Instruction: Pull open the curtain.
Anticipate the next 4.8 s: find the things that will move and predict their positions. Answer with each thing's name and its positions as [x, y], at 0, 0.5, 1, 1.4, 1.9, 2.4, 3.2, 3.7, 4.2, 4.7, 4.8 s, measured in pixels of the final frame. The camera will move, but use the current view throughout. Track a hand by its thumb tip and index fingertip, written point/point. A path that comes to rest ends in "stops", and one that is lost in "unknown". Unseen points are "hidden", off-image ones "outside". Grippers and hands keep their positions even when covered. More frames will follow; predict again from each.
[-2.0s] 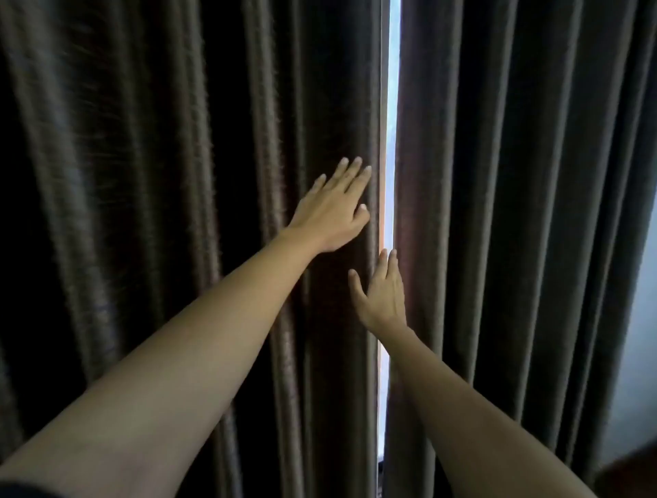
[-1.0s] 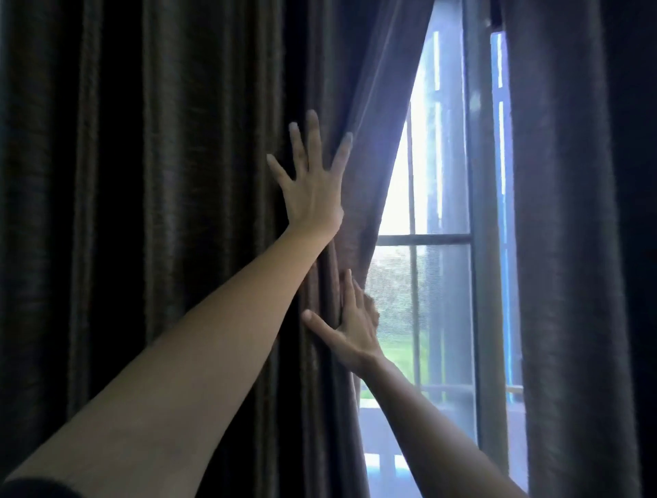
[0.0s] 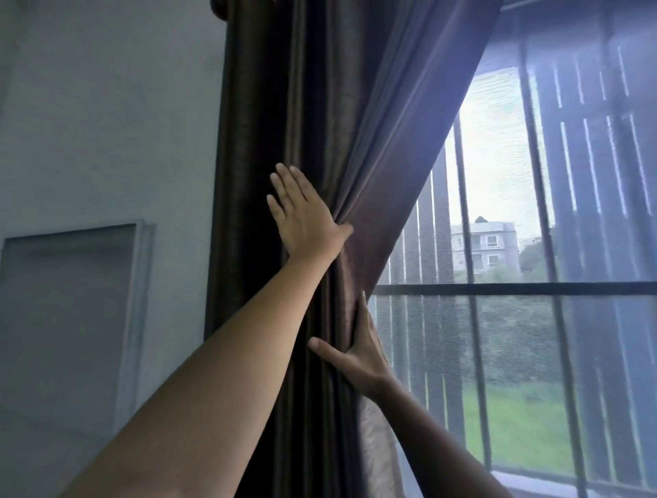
dark brown curtain panel: [313, 195] [274, 203] [256, 210] [220, 216] [192, 220] [234, 239] [276, 291] [276, 291] hidden hidden hidden
left hand: [350, 223]/[287, 167] [275, 226]/[209, 185] [255, 231]/[209, 214] [210, 227]/[199, 230] [180, 225]/[176, 226] [236, 256]/[214, 248] [528, 231]/[460, 183] outside outside outside outside
right hand: [307, 342]/[361, 288] [224, 334]/[290, 285] [204, 334]/[271, 286] [150, 328]/[218, 281] [108, 334]/[170, 286] [182, 357]/[246, 306] [620, 407]/outside outside outside outside outside

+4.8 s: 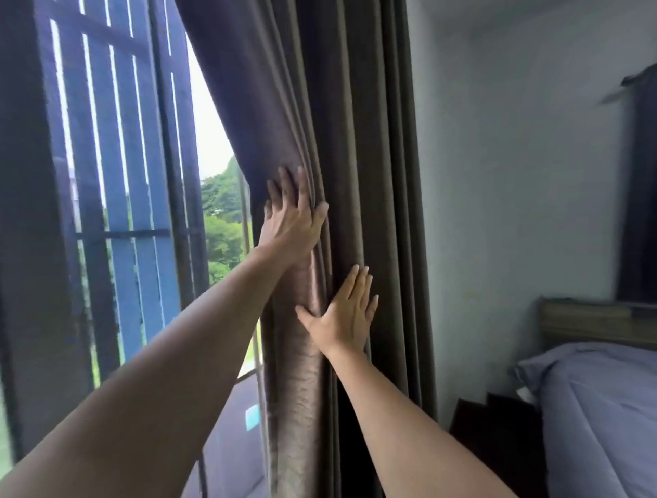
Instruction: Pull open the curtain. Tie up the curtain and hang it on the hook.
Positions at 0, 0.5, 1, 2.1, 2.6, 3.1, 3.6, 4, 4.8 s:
dark brown curtain panel: [344, 226] [371, 217] [392, 221] [428, 226] [440, 245] [449, 264] [469, 278] [452, 282] [448, 291]
left hand: [322, 203]/[296, 165] [368, 191]/[352, 164] [395, 188]/[383, 166] [425, 198]/[418, 182] [411, 221]/[398, 203] [393, 285]/[379, 266] [389, 304]/[380, 302] [379, 298]/[368, 291] [405, 315]/[383, 302]
right hand: [296, 302]/[363, 264] [346, 268]/[399, 234] [369, 249]/[422, 225] [412, 247]/[412, 244] [407, 279]/[406, 265] [423, 304]/[416, 289] [428, 306]/[432, 286] [394, 335]/[385, 306] [399, 373]/[389, 356]

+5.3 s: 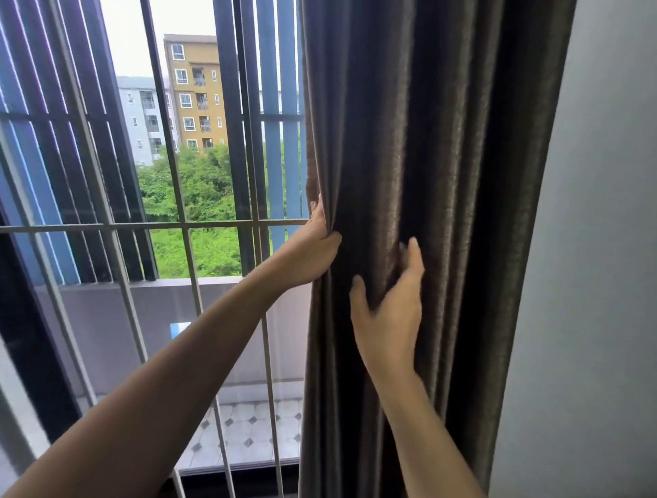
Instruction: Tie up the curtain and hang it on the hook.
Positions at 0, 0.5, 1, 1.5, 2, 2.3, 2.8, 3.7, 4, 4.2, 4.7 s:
dark brown curtain panel: [426, 236] [416, 239] [418, 251] [415, 247] [417, 247] [417, 249] [403, 257] [423, 240] [413, 244] [416, 242] [380, 231]
left hand: [333, 233]/[336, 193] [344, 239]/[352, 212] [362, 232]/[350, 199] [345, 233]/[336, 205] [355, 235]/[353, 204] [406, 239]/[376, 204] [343, 242]/[339, 204] [416, 246]/[382, 214] [354, 240]/[356, 221] [348, 243]/[354, 223] [366, 242]/[371, 213]
right hand: [358, 282]/[401, 242] [338, 339]/[332, 308] [311, 354]/[323, 307] [367, 279]/[379, 246] [316, 341]/[338, 289] [311, 341]/[337, 290] [407, 242]/[453, 204] [328, 344]/[335, 337] [351, 319]/[375, 275] [454, 244]/[522, 208] [394, 327]/[376, 286]

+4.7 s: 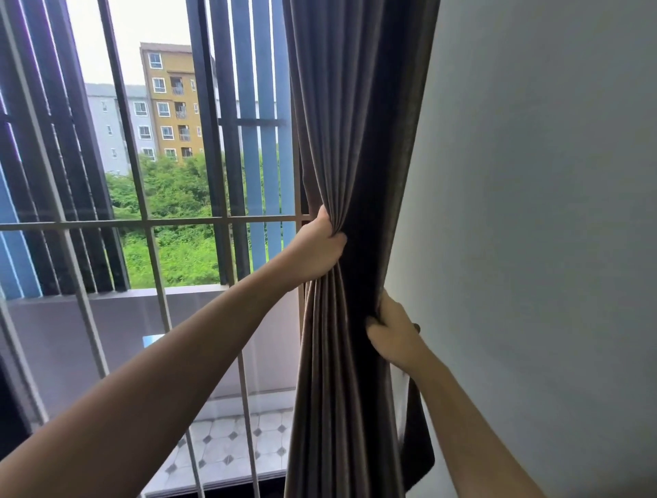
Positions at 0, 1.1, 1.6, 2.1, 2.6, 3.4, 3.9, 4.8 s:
dark brown curtain panel: [354, 226] [345, 226] [339, 223] [343, 225] [357, 225] [358, 216] [357, 217] [347, 285]
brown fabric tieback strap: [416, 442] [416, 442] [416, 442] [416, 442] [416, 442] [416, 442] [416, 442] [401, 469]
left hand: [340, 236]/[345, 207] [320, 251]/[331, 250] [310, 254]/[317, 254] [315, 242]/[329, 223] [338, 238]/[319, 193] [383, 243]/[357, 203] [379, 238]/[337, 219] [335, 233]/[337, 224]
right hand: [371, 324]/[352, 283] [360, 253]/[371, 243] [348, 253]/[337, 245] [345, 250]/[345, 242] [346, 301]/[343, 272] [304, 317]/[335, 272] [321, 316]/[339, 284] [384, 391]/[390, 374]

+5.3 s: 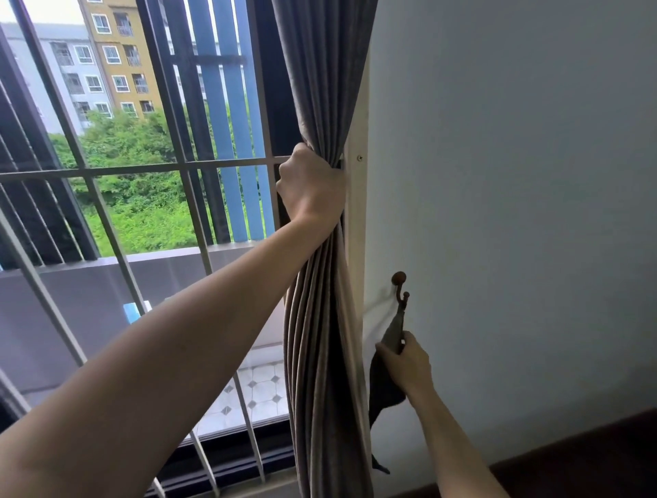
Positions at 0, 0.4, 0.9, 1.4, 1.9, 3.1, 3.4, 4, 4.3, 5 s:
dark brown curtain panel: [328, 241] [329, 243] [330, 232] [326, 226] [334, 223] [329, 198] [328, 198] [322, 201] [318, 206] [303, 207]
brown fabric tieback strap: [385, 380] [413, 391] [284, 323] [285, 312] [287, 286] [289, 283] [293, 282] [316, 288] [322, 283] [312, 269]
left hand: [318, 173]/[319, 164] [322, 170]/[322, 161] [324, 167]/[319, 159] [322, 166]/[316, 160] [331, 161]/[325, 159] [299, 256]/[297, 263] [300, 254]/[301, 253] [312, 272]/[323, 272] [347, 297]/[345, 273] [319, 284]/[319, 270]
right hand: [381, 341]/[390, 338] [373, 336]/[381, 330] [300, 269]/[307, 264] [291, 255]/[329, 257] [303, 242]/[332, 240] [301, 256]/[331, 252] [305, 257]/[335, 250] [303, 266]/[317, 247] [301, 263]/[304, 238] [342, 295]/[349, 270]

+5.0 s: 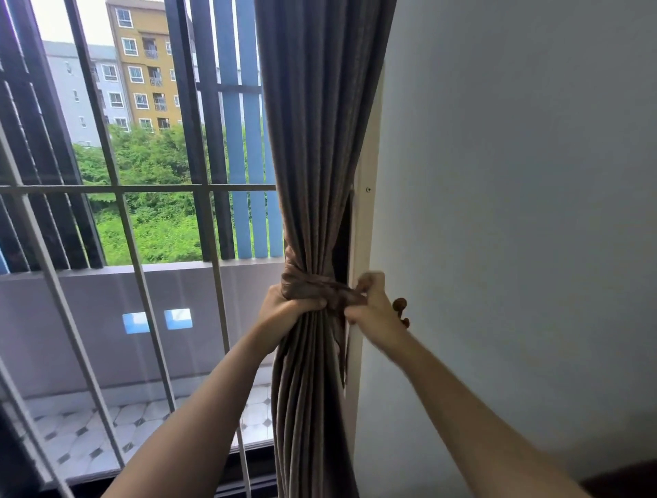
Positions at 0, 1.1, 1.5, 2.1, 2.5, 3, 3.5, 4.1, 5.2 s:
dark brown curtain panel: [313, 231] [317, 232] [324, 241] [320, 243] [317, 240] [323, 246] [361, 260] [467, 249] [462, 250]
brown fabric tieback strap: [323, 291] [324, 292] [327, 299] [318, 297] [312, 306] [312, 321] [353, 322] [432, 319] [449, 298]
left hand: [323, 305]/[324, 292] [326, 302]/[317, 291] [338, 312]/[315, 289] [351, 351]/[319, 354] [294, 323]/[291, 330] [291, 322]/[283, 335] [327, 329]/[316, 332] [375, 323]/[375, 313] [417, 318]/[409, 311]
right hand: [345, 317]/[352, 293] [343, 305]/[341, 307] [346, 315]/[344, 311] [330, 308]/[333, 308] [331, 323]/[323, 312] [303, 323]/[314, 310] [334, 329]/[360, 315] [444, 311]/[469, 301] [445, 294]/[474, 280]

